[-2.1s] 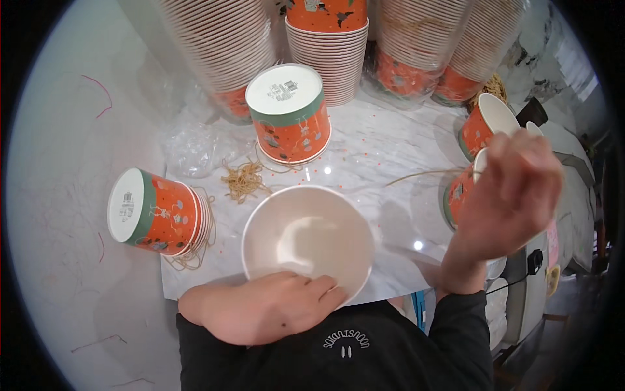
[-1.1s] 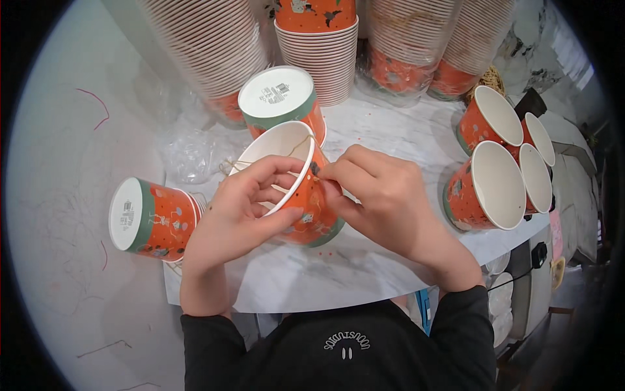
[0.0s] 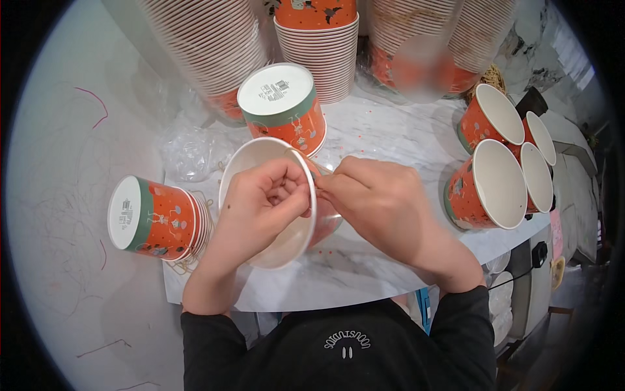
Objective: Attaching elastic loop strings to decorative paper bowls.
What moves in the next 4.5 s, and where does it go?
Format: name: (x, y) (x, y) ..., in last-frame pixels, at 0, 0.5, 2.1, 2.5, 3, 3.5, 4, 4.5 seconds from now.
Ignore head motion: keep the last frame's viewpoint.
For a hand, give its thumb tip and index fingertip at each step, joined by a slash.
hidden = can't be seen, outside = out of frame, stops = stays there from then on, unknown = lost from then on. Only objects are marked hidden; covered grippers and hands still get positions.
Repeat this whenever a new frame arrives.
orange paper bowl: (277, 203) (282, 210) (304, 260) (298, 259) stops
tan elastic string: (298, 153) (301, 153) (273, 267) (279, 262) (271, 251) stops
left hand: (304, 190)/(307, 188) (308, 188)/(308, 188) (277, 216)/(274, 206) (290, 204)/(290, 194) (291, 184)/(286, 170) (288, 198)/(297, 190) (290, 185)/(293, 183) (295, 188)/(301, 191)
right hand: (336, 199)/(332, 186) (330, 196)/(326, 171) (320, 202)/(311, 198) (309, 190)/(309, 182) (307, 191)/(304, 180) (312, 206)/(310, 196) (305, 200)/(308, 190) (313, 209)/(308, 202)

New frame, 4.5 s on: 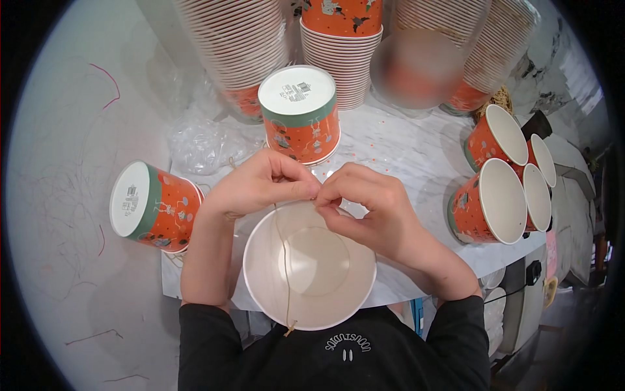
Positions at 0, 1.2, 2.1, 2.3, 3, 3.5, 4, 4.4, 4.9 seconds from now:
orange paper bowl: (310, 263) (309, 262) (320, 253) (320, 251) (320, 250) (318, 248) (318, 249) (317, 252) (315, 255)
tan elastic string: (285, 250) (293, 251) (301, 247) (303, 245) (302, 244) (304, 243) (300, 243) stops
left hand: (314, 189)/(317, 193) (312, 193)/(310, 186) (313, 181)/(308, 172) (313, 178)/(306, 170) (314, 187)/(310, 181) (316, 194)/(313, 188) (316, 186)/(307, 179) stops
right hand: (330, 211)/(327, 204) (329, 201)/(334, 194) (327, 176)/(324, 176) (329, 174)/(325, 177) (328, 177)/(326, 181) (328, 179)/(329, 179) (328, 178)/(328, 180) (327, 179)/(327, 181) (324, 182)/(322, 185)

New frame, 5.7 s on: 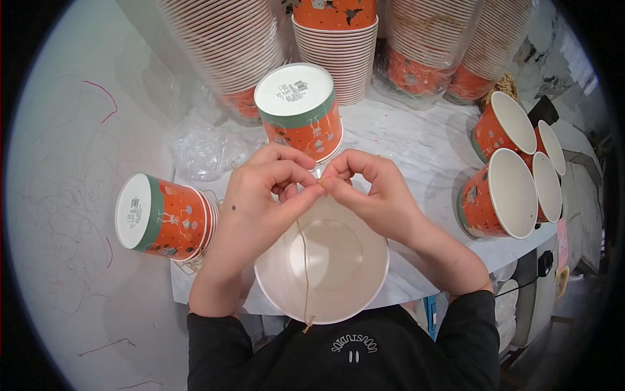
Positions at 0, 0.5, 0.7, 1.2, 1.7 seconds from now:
orange paper bowl: (322, 256) (319, 259) (320, 260) (319, 262) (321, 276)
tan elastic string: (306, 250) (301, 254) (303, 254) (299, 250) (278, 231)
left hand: (317, 193)/(312, 185) (304, 196)/(302, 190) (304, 199)/(302, 196) (305, 193)/(305, 181) (244, 241)/(200, 235)
right hand: (328, 185)/(328, 185) (324, 202)/(325, 194) (325, 205)/(330, 200) (324, 205)/(328, 195) (320, 220)/(320, 215)

